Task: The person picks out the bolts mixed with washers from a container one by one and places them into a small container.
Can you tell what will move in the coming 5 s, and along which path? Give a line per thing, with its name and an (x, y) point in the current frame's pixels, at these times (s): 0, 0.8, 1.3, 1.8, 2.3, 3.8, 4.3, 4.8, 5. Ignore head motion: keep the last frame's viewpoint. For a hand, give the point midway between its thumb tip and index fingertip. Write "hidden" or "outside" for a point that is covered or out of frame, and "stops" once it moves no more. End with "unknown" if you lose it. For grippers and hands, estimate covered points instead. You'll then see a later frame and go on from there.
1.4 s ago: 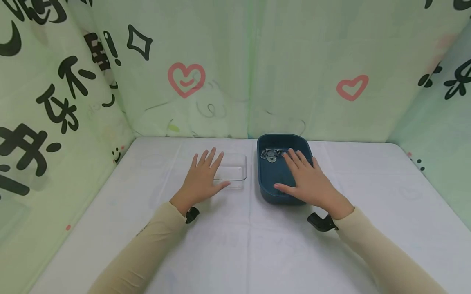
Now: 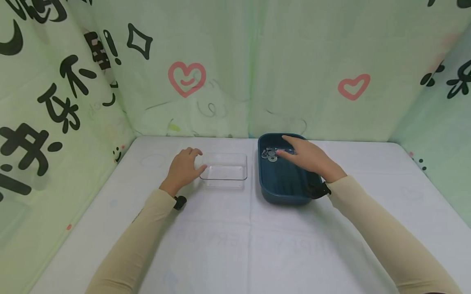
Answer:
right hand: (285, 145) (281, 145) (281, 147) (277, 145) (275, 145) (272, 152) stops

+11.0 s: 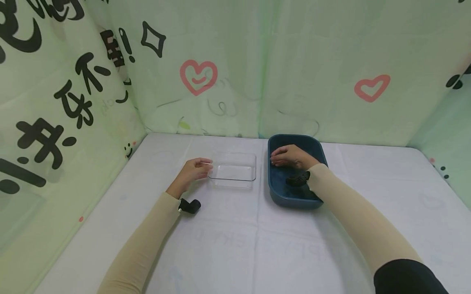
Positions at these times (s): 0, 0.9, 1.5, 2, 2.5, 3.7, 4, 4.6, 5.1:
small silver bolt: hidden (274, 154) (263, 150) (250, 151) (242, 155) (235, 183) stops
right hand: (277, 158) (280, 150) (270, 147) (257, 149) (249, 153) (245, 156) (245, 156) (250, 154) (260, 151)

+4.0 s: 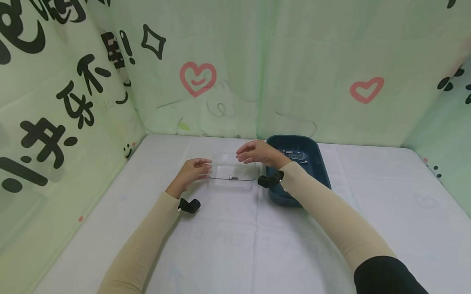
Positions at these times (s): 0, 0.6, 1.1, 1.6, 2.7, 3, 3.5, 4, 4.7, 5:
right hand: (244, 156) (248, 154) (258, 151) (271, 148) (282, 148) (282, 150) (281, 152) (280, 153) stops

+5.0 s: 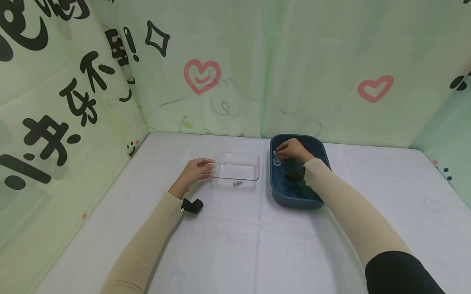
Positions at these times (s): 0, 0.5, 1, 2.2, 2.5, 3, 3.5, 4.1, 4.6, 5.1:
small silver bolt: hidden hidden hidden hidden hidden (278, 144) (273, 143) (261, 147) (249, 150) (245, 153)
right hand: (281, 153) (281, 154) (279, 154) (280, 147) (283, 145) (284, 143) (279, 144) (267, 145) (255, 147) (250, 150)

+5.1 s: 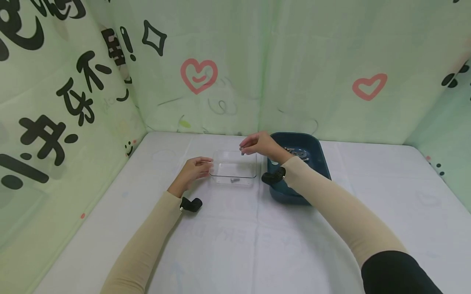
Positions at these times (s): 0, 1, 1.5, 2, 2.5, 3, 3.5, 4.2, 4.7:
small silver bolt: (242, 152) (237, 167) stops
right hand: (248, 149) (245, 153) (247, 152) (255, 148) (272, 142) (288, 142) (294, 147) (295, 151) (296, 152)

